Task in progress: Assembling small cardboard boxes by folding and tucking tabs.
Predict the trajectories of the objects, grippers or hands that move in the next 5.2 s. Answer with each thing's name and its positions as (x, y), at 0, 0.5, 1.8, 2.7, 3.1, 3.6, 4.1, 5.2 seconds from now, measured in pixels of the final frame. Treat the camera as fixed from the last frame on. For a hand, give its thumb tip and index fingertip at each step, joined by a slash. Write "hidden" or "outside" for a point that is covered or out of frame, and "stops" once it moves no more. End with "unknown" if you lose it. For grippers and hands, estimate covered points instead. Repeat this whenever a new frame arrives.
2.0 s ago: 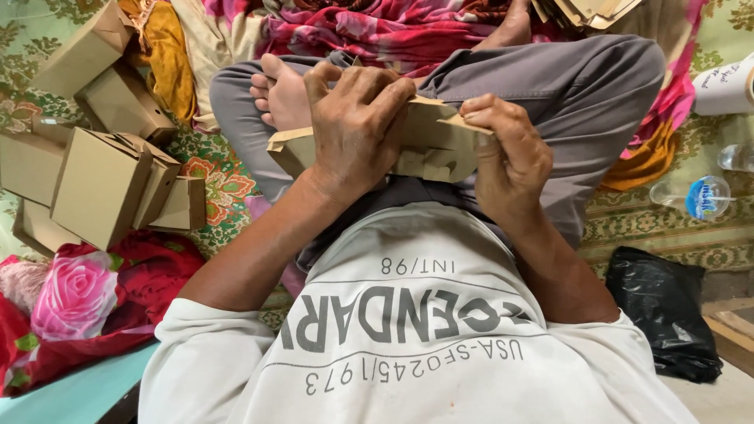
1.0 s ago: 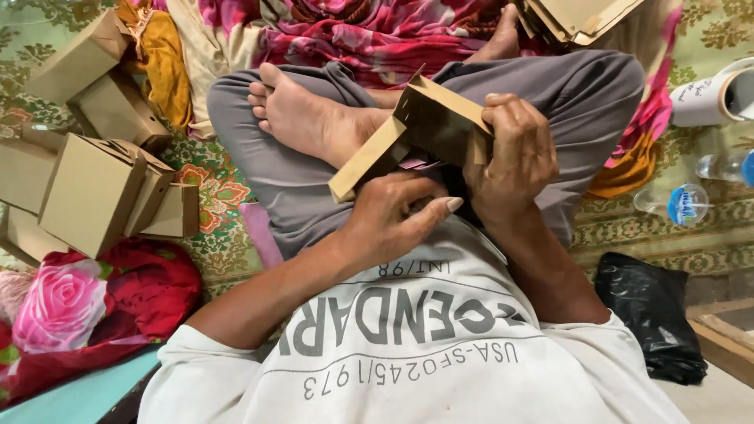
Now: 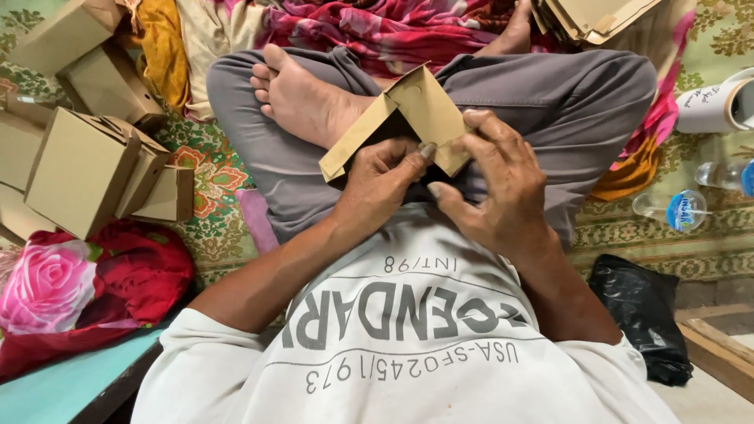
small brown folding cardboard box: (410, 115) (412, 116) (427, 132) (426, 138) (427, 132) (412, 137) (409, 134) (406, 131)
left hand: (431, 150)/(431, 172) (435, 197)/(439, 191) (412, 118)/(421, 88) (404, 122)/(406, 114) (412, 115)/(410, 106) (427, 179)/(433, 178) (387, 123)/(397, 146) (399, 117)/(400, 137)
right hand: (428, 180)/(454, 146) (450, 129)/(458, 87) (454, 137)/(450, 112) (470, 117)/(464, 100) (438, 156)/(451, 119) (437, 155)/(446, 115) (437, 163)/(443, 123) (437, 205)/(453, 141)

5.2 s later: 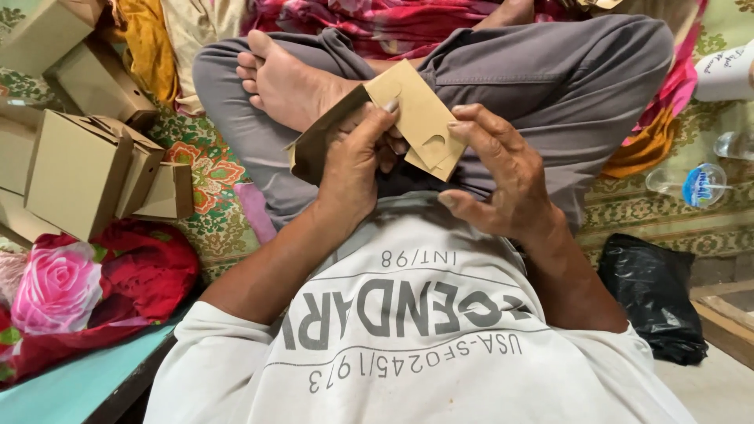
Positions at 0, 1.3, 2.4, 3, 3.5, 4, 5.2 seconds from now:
small brown folding cardboard box: (398, 118) (427, 84) (426, 76) (433, 74) (466, 71) (460, 73) (458, 71)
left hand: (391, 102)/(393, 124) (459, 116)/(452, 129) (446, 169)/(460, 144) (452, 172)/(477, 140) (477, 165)/(509, 132) (479, 153)/(491, 130) (471, 123)/(489, 131)
right hand: (433, 195)/(448, 127) (452, 166)/(472, 137) (435, 161)/(463, 121) (462, 151)/(483, 141) (521, 142)/(521, 121) (531, 118)/(523, 117) (511, 125)/(508, 118)

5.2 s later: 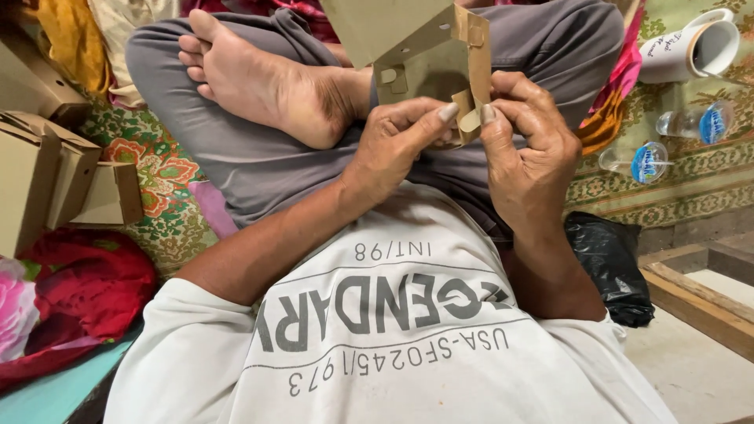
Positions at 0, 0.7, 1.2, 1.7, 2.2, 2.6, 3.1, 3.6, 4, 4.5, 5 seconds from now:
small brown folding cardboard box: (430, 61) (429, 60) (422, 59) (423, 58) (421, 60) (418, 60) (415, 60) (412, 58) (416, 54) (432, 51) (437, 36)
left hand: (445, 115)/(463, 122) (442, 114)/(449, 125) (438, 113)/(444, 127) (437, 115)/(448, 124) (440, 117)/(450, 132) (443, 104)/(447, 131) (441, 103)/(445, 125) (441, 100)/(448, 122) (451, 133)/(454, 128) (462, 154)/(470, 135) (461, 99)/(492, 62)
right hand: (485, 117)/(483, 110) (482, 127)/(484, 119) (477, 125)/(482, 119) (477, 122)/(480, 116) (474, 122)/(480, 118) (472, 122)/(480, 117) (473, 123)/(477, 118) (475, 117)/(482, 112) (486, 111)/(491, 109) (500, 102)/(508, 99) (509, 110)/(514, 105)

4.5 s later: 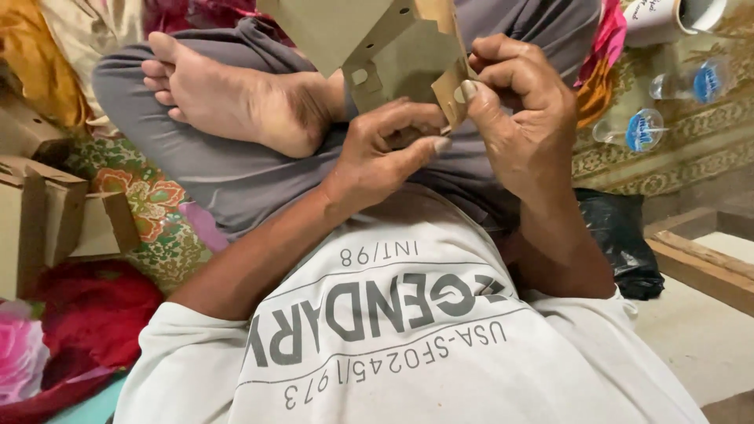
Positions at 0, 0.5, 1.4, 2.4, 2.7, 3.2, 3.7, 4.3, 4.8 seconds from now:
small brown folding cardboard box: (395, 49) (398, 35) (411, 43) (403, 52) (400, 51) (400, 55) (391, 53) (385, 65) (379, 65)
left hand: (440, 149)/(445, 128) (432, 93)/(456, 53) (448, 109)/(461, 83) (454, 152)/(450, 132) (456, 125)/(453, 111) (458, 121)/(467, 107) (423, 117)/(439, 110) (420, 136)/(426, 141) (414, 143)/(413, 148)
right hand: (469, 92)/(477, 88) (480, 99)/(484, 94) (479, 103)/(485, 98) (470, 104)/(477, 103) (475, 99)/(479, 95) (491, 90)/(491, 89) (465, 100)/(471, 94) (446, 111)/(454, 105) (432, 110)/(439, 107)

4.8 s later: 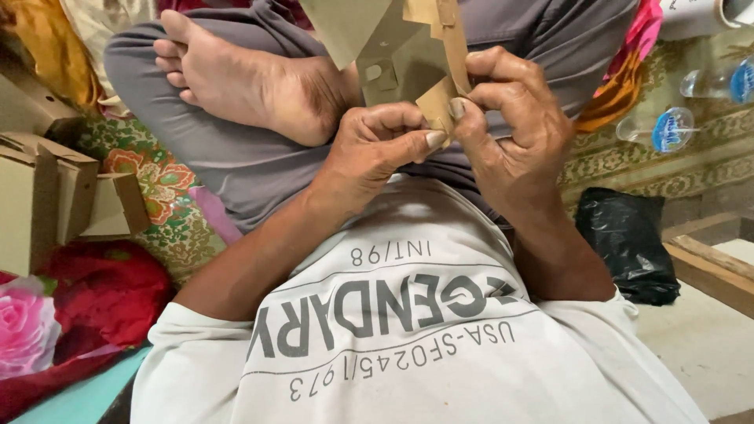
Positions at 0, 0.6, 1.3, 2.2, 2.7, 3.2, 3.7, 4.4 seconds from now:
small brown folding cardboard box: (403, 57) (398, 59) (394, 59) (397, 46) (389, 44) (375, 54) (353, 75) (360, 73)
left hand: (434, 140)/(433, 145) (432, 144)/(434, 143) (423, 139)/(435, 125) (427, 140)/(439, 136) (426, 120)/(428, 116) (422, 120)/(427, 123) (442, 105)/(451, 121) (444, 108)/(434, 137)
right hand: (456, 106)/(464, 104) (460, 119)/(465, 117) (451, 126)/(457, 124) (449, 127)/(452, 118) (416, 138)/(458, 83) (432, 130)/(455, 83) (448, 133)/(467, 83) (420, 131)/(477, 71)

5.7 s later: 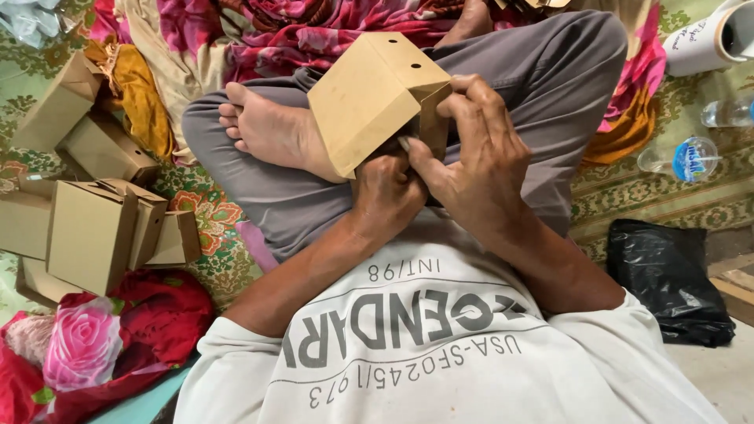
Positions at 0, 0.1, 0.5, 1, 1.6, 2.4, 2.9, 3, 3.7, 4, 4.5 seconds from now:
small brown folding cardboard box: (379, 104) (376, 104) (377, 111) (374, 118) (393, 133) (394, 131) (392, 128) (391, 128) (388, 131) (387, 134) (389, 146)
left hand: (417, 175)/(408, 188) (416, 174)/(408, 185) (420, 178)/(423, 171) (424, 171)/(421, 150) (372, 128)/(384, 137) (411, 148)/(421, 142) (427, 151)/(432, 153) (429, 149)/(432, 150) (431, 148)/(434, 155) (429, 153)/(436, 152) (422, 156)/(426, 158)
right hand: (411, 136)/(443, 112) (417, 135)/(448, 92) (430, 134)/(449, 112) (453, 118)/(458, 96) (463, 133)/(462, 122) (449, 134)/(447, 122) (449, 130)/(446, 121) (450, 130)/(446, 121) (446, 129)/(442, 117) stops

